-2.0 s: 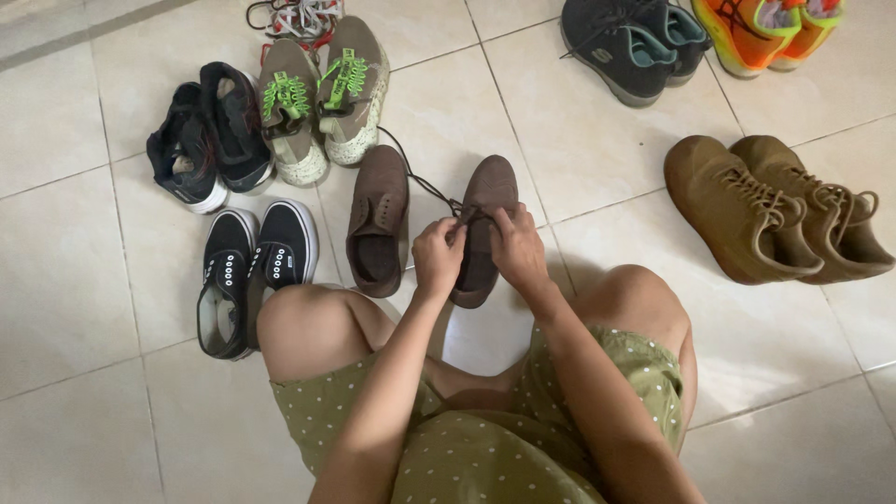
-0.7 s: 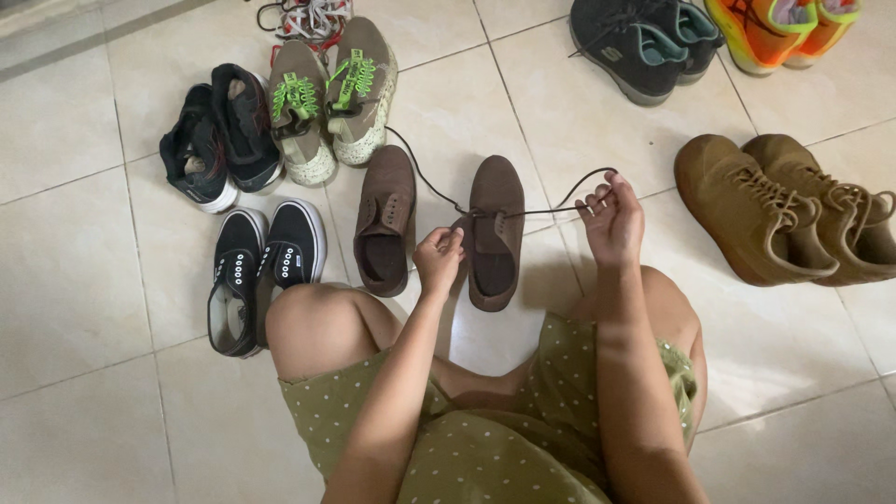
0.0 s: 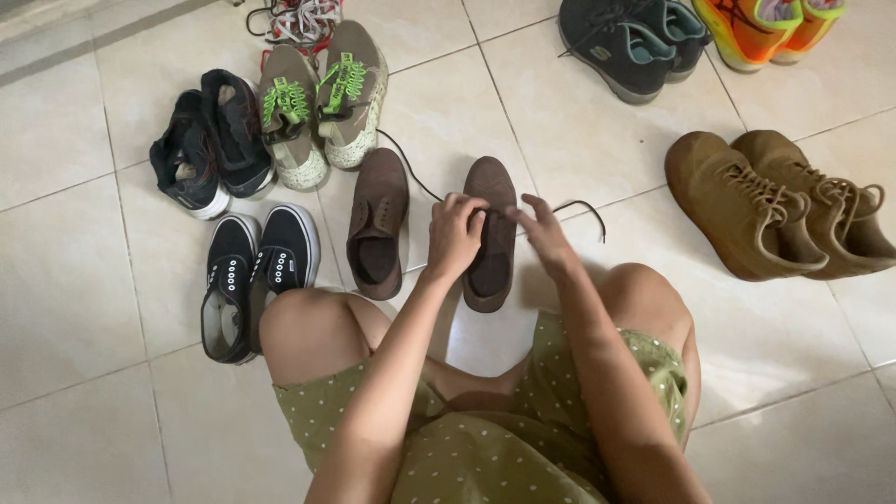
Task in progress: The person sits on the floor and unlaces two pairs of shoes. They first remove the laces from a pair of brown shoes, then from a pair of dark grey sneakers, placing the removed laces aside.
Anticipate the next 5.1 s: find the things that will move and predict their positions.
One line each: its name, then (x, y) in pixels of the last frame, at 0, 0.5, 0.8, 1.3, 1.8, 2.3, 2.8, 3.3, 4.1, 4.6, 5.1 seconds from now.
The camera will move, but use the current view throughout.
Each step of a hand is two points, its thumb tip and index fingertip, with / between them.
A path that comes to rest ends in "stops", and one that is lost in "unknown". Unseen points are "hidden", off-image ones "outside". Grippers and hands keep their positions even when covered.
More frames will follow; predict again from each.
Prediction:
brown suede shoe: (489, 234) (489, 232) (490, 231) (488, 228) (488, 229) (488, 232) (487, 231) (487, 231) (488, 230) (484, 237) (481, 261)
dark brown shoelace: (490, 211) (495, 212) (490, 208) (455, 177) (438, 168) (428, 161) (438, 198) (533, 199) (598, 182) (539, 146) (532, 123)
left hand: (483, 217)/(483, 208) (473, 210)/(480, 209) (464, 194)/(470, 197) (432, 154)/(441, 157) (411, 123)/(414, 143) (458, 193)/(427, 160) (456, 233)/(453, 237) (452, 235)/(454, 238) (454, 233)/(454, 235) (493, 240)/(457, 201) (507, 173)/(509, 179)
right hand: (514, 213)/(525, 201) (496, 224)/(513, 219) (508, 215)/(516, 222) (511, 211)/(518, 221) (510, 213)/(515, 219) (506, 215)/(514, 216) (487, 234)/(491, 219) (628, 172)/(622, 182) (722, 109)/(715, 118) outside outside

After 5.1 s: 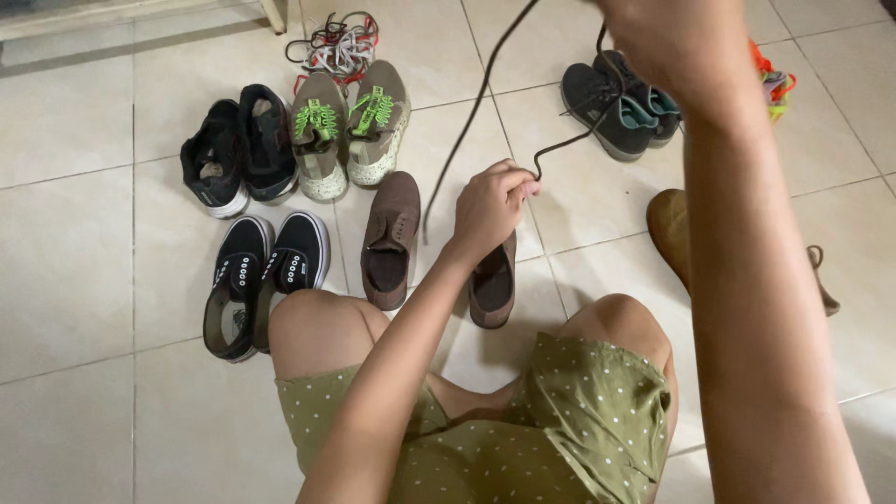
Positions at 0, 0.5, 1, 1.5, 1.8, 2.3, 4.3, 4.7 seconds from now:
brown suede shoe: (493, 266) (493, 266) (498, 259) (496, 247) (496, 248) (491, 246) (452, 194) (452, 194)
dark brown shoelace: (567, 140) (513, 203) (534, 199) (512, 193) (516, 196) (529, 194) (348, 42) (348, 42)
left hand: (533, 183)/(533, 189) (514, 192)/(515, 190) (541, 189)/(546, 181) (478, 235)/(469, 224) (462, 238)/(463, 231) (476, 238)/(468, 222) (390, 144)/(390, 136) (394, 164)/(395, 154)
right hand: (587, 17)/(587, 8) (522, 229)/(514, 215) (512, 233)/(516, 230) (511, 232)/(514, 232) (518, 228)/(517, 229) (538, 192)/(537, 192) outside (441, 128)/(437, 117)

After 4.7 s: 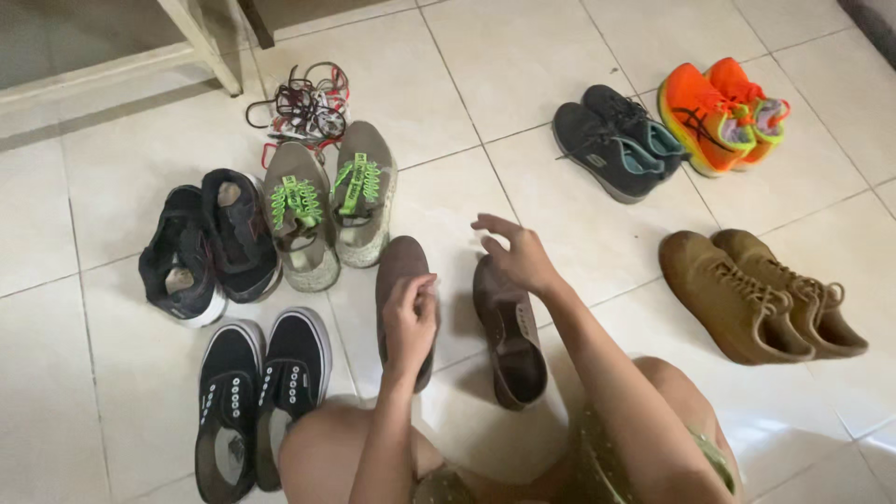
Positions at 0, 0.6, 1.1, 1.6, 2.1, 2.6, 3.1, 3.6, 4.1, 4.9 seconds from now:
brown suede shoe: (507, 330) (554, 266) (532, 217) (536, 198) stops
brown suede shoe: (403, 301) (463, 232) (482, 215) (483, 196) stops
dark grey sneaker with teal lining: (605, 153) (605, 153) (605, 153) (605, 153) (605, 153) (676, 187) (676, 205) (548, 348) (494, 401) (495, 405)
dark grey sneaker with teal lining: (636, 130) (636, 130) (636, 130) (636, 130) (636, 130) (750, 162) (744, 206) (617, 369) (561, 417) (568, 417)
dark grey shoelace: (598, 139) (598, 139) (598, 139) (598, 139) (598, 139) (598, 139) (697, 190) (564, 344) (497, 395) (500, 396)
left hand: (431, 288)/(431, 275) (470, 290)/(463, 278) (490, 271)/(491, 252) (525, 275)/(505, 228) (712, 247)/(723, 199) (700, 244)/(696, 224) (665, 275)/(672, 260) (557, 430)/(564, 407) (528, 481)/(499, 475) (484, 417)/(469, 407)
right hand: (486, 241)/(479, 223) (565, 310)/(567, 275) (547, 253)/(542, 226) (553, 251)/(559, 221) (718, 241)/(735, 196) (700, 239)/(703, 221) (689, 269)/(685, 264) (594, 422)/(583, 406) (543, 475)/(539, 454) (553, 441)/(564, 433)

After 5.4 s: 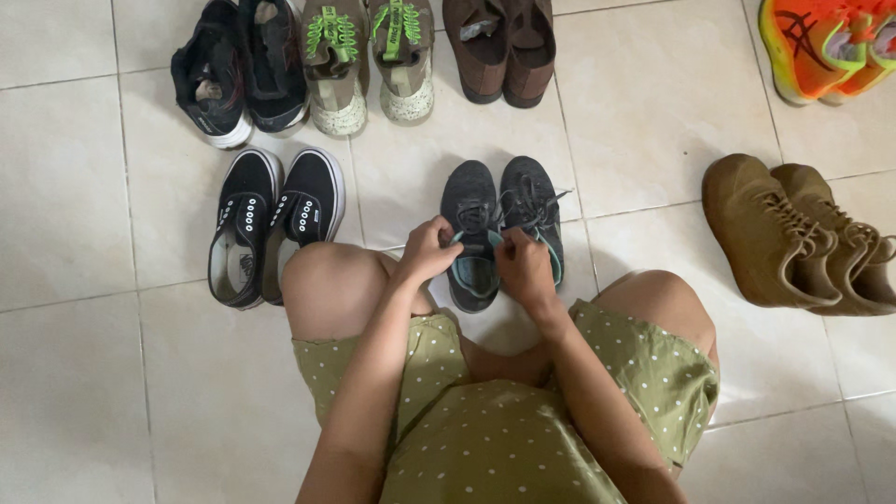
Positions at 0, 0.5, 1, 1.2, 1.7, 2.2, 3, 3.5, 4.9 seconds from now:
left hand: (457, 245)/(447, 236) (459, 245)/(448, 231) (456, 224)/(454, 216) (456, 212)/(457, 210) (459, 207)/(460, 208) (456, 203)/(458, 207) (454, 201)/(454, 206) (430, 192)/(436, 194) (469, 217)/(465, 208)
right hand: (501, 241)/(503, 233) (499, 240)/(502, 232) (494, 243)/(498, 232) (492, 244)/(496, 234) (492, 227)/(505, 195) (476, 282)/(458, 267) (499, 220)/(494, 213) (518, 210)/(519, 209) (498, 221)/(502, 214)

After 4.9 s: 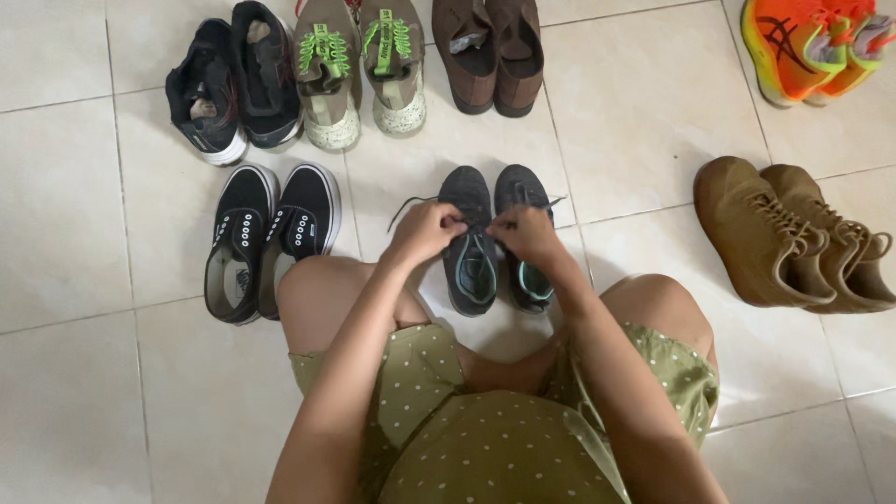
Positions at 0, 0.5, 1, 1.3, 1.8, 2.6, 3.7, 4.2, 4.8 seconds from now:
left hand: (462, 226)/(457, 217) (406, 188)/(415, 196) (410, 214)/(386, 184) (473, 236)/(447, 233) (448, 234)/(436, 236) (456, 239)/(445, 239) (482, 232)/(478, 230) (465, 225)/(459, 232) (439, 202)/(439, 213)
right hand: (491, 229)/(494, 222) (512, 207)/(507, 214) (526, 194)/(535, 169) (475, 242)/(490, 220) (493, 232)/(504, 232) (473, 230)/(474, 225) (493, 233)/(500, 235) (494, 230)/(502, 235) (500, 233)/(509, 235)

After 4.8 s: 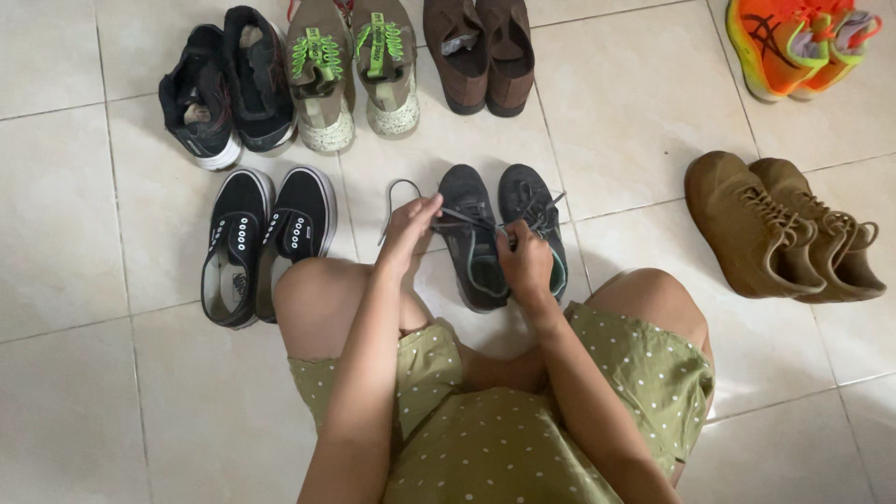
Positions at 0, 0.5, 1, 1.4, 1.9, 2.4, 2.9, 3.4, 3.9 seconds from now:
dark grey sneaker with teal lining: (472, 238) (472, 237) (472, 238) (471, 237) (455, 230) (479, 219) (475, 223) (463, 217) (465, 207)
dark grey shoelace: (459, 218) (461, 220) (424, 221) (432, 204) (448, 255) (471, 235) (477, 233) (484, 245) (470, 225)
left hand: (437, 202)/(437, 213) (450, 215)/(454, 222) (376, 214)/(375, 215) (403, 207)/(377, 193) (426, 211)/(428, 205) (455, 232)/(453, 226) (458, 217)/(459, 205) (439, 208)/(450, 198) (430, 207)/(442, 192)
right hand: (498, 232)/(507, 234) (495, 236)/(500, 229) (497, 234)/(502, 229) (496, 234)/(499, 225) (480, 206)/(462, 201) (492, 203)/(491, 192) (497, 237)/(502, 233) (522, 244)/(517, 247) (509, 220)/(504, 192)

